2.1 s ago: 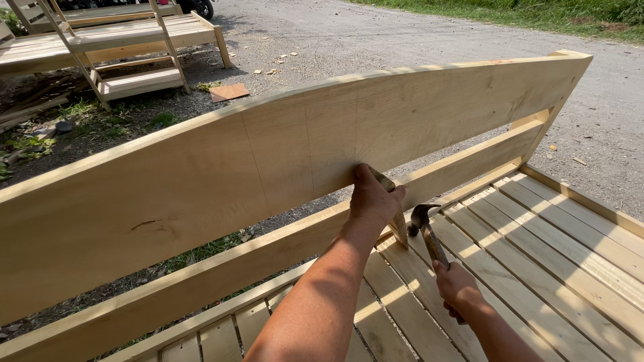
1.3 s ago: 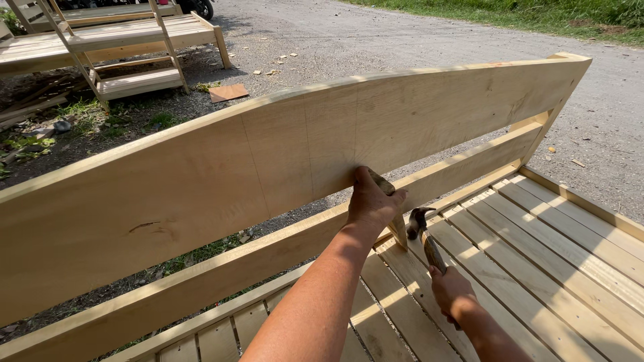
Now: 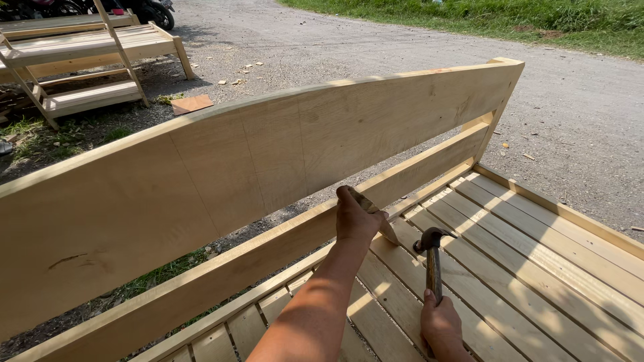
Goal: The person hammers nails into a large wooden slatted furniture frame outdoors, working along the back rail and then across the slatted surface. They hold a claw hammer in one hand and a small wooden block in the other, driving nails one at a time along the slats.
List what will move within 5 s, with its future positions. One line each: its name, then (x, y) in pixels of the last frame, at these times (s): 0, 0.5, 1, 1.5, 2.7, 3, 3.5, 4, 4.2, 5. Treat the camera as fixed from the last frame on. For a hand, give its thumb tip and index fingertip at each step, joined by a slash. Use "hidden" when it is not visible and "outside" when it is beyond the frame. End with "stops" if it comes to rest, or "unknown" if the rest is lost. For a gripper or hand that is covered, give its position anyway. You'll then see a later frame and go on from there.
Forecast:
claw hammer with wooden handle: (434, 273) (435, 221) (412, 216) (416, 212) (433, 205) (437, 207) (418, 214) (434, 224) (443, 234) (420, 288)
wedge-shaped wooden block: (378, 217) (377, 214) (386, 214) (390, 216) (404, 218) (397, 217) (395, 221) (396, 219) (405, 204) (399, 223)
left hand: (389, 213)/(356, 192) (388, 214)/(354, 195) (396, 209)/(366, 193) (405, 213)/(376, 196) (421, 214)/(398, 199) (412, 214)/(387, 197) (407, 219)/(378, 203) (405, 214)/(376, 195) (393, 201)/(388, 181) (402, 219)/(404, 175)
right hand: (427, 288)/(431, 310) (431, 246)/(426, 261) (425, 252)/(434, 263) (428, 244)/(441, 256) (448, 238)/(451, 254) (449, 240)/(450, 253) (431, 246)/(444, 263) (441, 254)/(447, 274) (446, 263)/(448, 278) (429, 308)/(436, 323)

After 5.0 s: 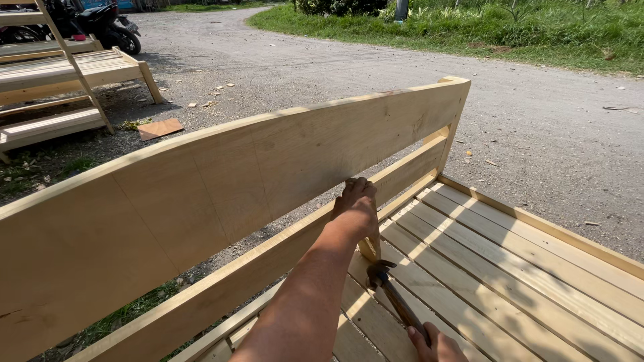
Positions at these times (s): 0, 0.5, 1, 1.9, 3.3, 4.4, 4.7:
claw hammer with wooden handle: (397, 301) (421, 281) (412, 272) (386, 253) (392, 243) (411, 262) (411, 271)
wedge-shaped wooden block: (370, 238) (360, 236) (357, 238) (356, 240) (357, 242) (365, 235) (372, 217)
left hand: (373, 234)/(372, 190) (345, 209)/(352, 201) (335, 214)/(343, 210) (333, 217)/(342, 211) (333, 222)/(342, 217) (362, 226)/(346, 200) (376, 205)/(356, 179)
right hand: (407, 321)/(416, 334) (425, 296)/(433, 315) (420, 294)/(427, 310) (389, 266)/(398, 282) (398, 257)/(408, 273) (412, 280)/(421, 296) (413, 290)/(422, 310)

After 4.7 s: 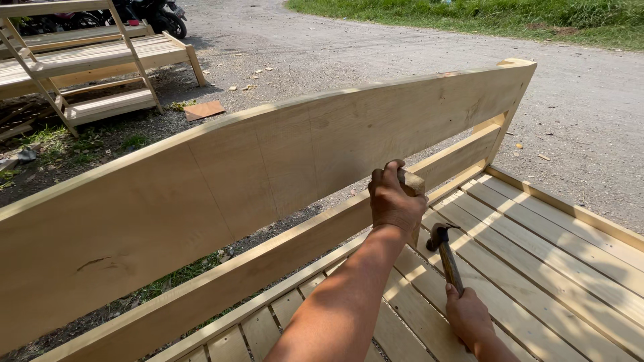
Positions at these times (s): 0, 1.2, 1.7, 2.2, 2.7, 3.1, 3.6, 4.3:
claw hammer with wooden handle: (449, 263) (423, 263) (542, 265) outside (579, 208) (558, 216) (599, 252) (565, 223)
wedge-shaped wooden block: (415, 204) (365, 239) (459, 215) (579, 230) (521, 217) (503, 233) (535, 253) (508, 224)
left hand: (419, 193)/(399, 165) (391, 218)/(357, 158) (484, 188)/(454, 117) outside/(595, 84) (548, 157)/(509, 126) (537, 177)/(507, 140) (568, 218)/(559, 178) (532, 209)/(525, 164)
right hand: (450, 282)/(458, 303) (437, 285)/(450, 302) (555, 293)/(579, 309) outside (592, 228)/(612, 243) (576, 238)/(589, 244) (613, 267)/(636, 287) (589, 229)/(596, 238)

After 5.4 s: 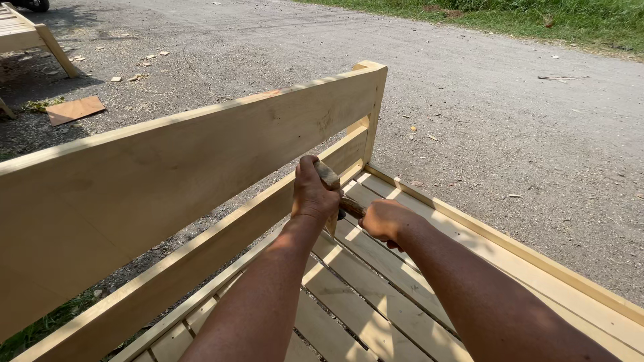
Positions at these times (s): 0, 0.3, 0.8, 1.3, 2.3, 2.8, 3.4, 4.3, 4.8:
claw hammer with wooden handle: (354, 209) (348, 213) (360, 224) (347, 182) (346, 179) (351, 193) (349, 183) (353, 197) (380, 243)
wedge-shaped wooden block: (330, 195) (320, 199) (323, 204) (324, 203) (327, 204) (328, 209) stops
left hand: (338, 188)/(316, 159) (325, 189)/(296, 166) (314, 176)/(312, 177) (329, 190)/(312, 177) (338, 189)/(320, 178) (335, 195)/(319, 177) (340, 197)/(309, 168) (342, 194)/(323, 171) (344, 194)/(339, 180)
right hand: (360, 219)/(374, 234) (351, 224)/(367, 238) (363, 237)/(376, 252) (353, 208)/(366, 210) (354, 210)/(365, 214) (357, 221)/(371, 232) (361, 217)/(376, 226) (360, 226)/(375, 232) (380, 274)/(387, 296)

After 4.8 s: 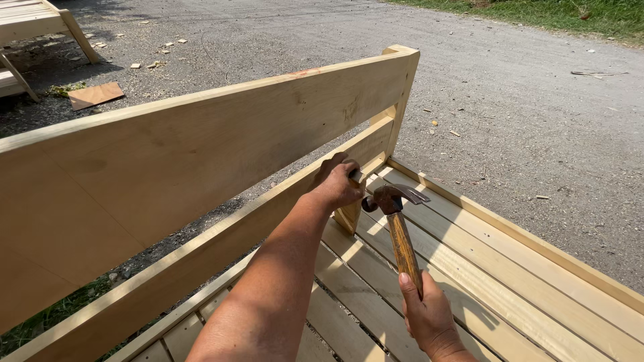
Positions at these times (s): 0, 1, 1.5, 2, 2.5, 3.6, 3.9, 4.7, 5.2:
claw hammer with wooden handle: (401, 241) (350, 245) (351, 249) (352, 251) (354, 241) (349, 239) (352, 238) (398, 258) (393, 247)
wedge-shaped wooden block: (349, 206) (359, 207) (360, 207) (361, 207) (360, 205) (358, 205) (361, 207) (368, 181) (353, 181)
left hand: (364, 188)/(358, 173) (375, 194)/(366, 174) (377, 191)/(368, 169) (376, 188)/(366, 169) (373, 187)/(362, 168) (371, 188)/(358, 169) (380, 189)/(367, 174) (372, 185)/(368, 166) (359, 178)/(350, 157)
right hand: (402, 274)/(407, 297) (348, 254)/(357, 262) (347, 258)/(356, 262) (348, 256)/(359, 259) (355, 256)/(365, 258) (350, 251)/(358, 256) (348, 240)/(360, 244) (401, 279)/(409, 294) (394, 265)/(404, 282)

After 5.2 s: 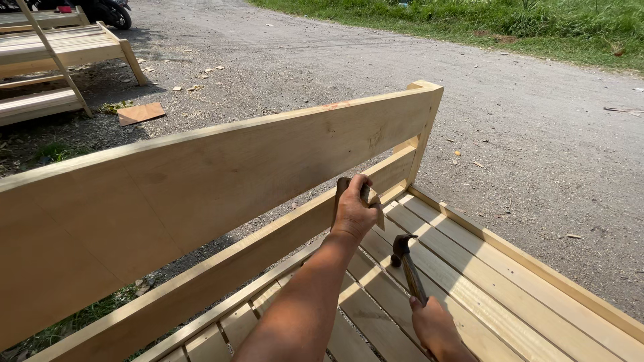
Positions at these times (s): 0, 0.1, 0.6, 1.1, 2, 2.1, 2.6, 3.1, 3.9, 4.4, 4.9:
claw hammer with wooden handle: (412, 276) (412, 274) (416, 271) (414, 194) (420, 194) (423, 183) (420, 198) (415, 200) (439, 256) (431, 278) (423, 259)
wedge-shaped wooden block: (374, 206) (374, 212) (382, 213) (383, 210) (389, 211) (390, 208) (388, 214) (385, 215) (382, 222) stops
left hand: (380, 203)/(372, 183) (376, 211)/(370, 189) (384, 208)/(379, 179) (389, 196)/(376, 179) (398, 195)/(384, 175) (396, 198)/(379, 177) (398, 202)/(384, 181) (395, 201)/(380, 183) (382, 206)/(369, 186) (387, 192)/(360, 174) (387, 192)/(362, 178)
right hand: (412, 294)/(422, 313) (416, 296)/(422, 313) (420, 290)/(423, 310) (423, 221)/(433, 229) (429, 221)/(441, 232) (431, 218)/(442, 233) (427, 222)/(441, 225) (425, 227)/(436, 239) (441, 278)/(448, 295) (430, 301)/(442, 313) (425, 282)/(436, 294)

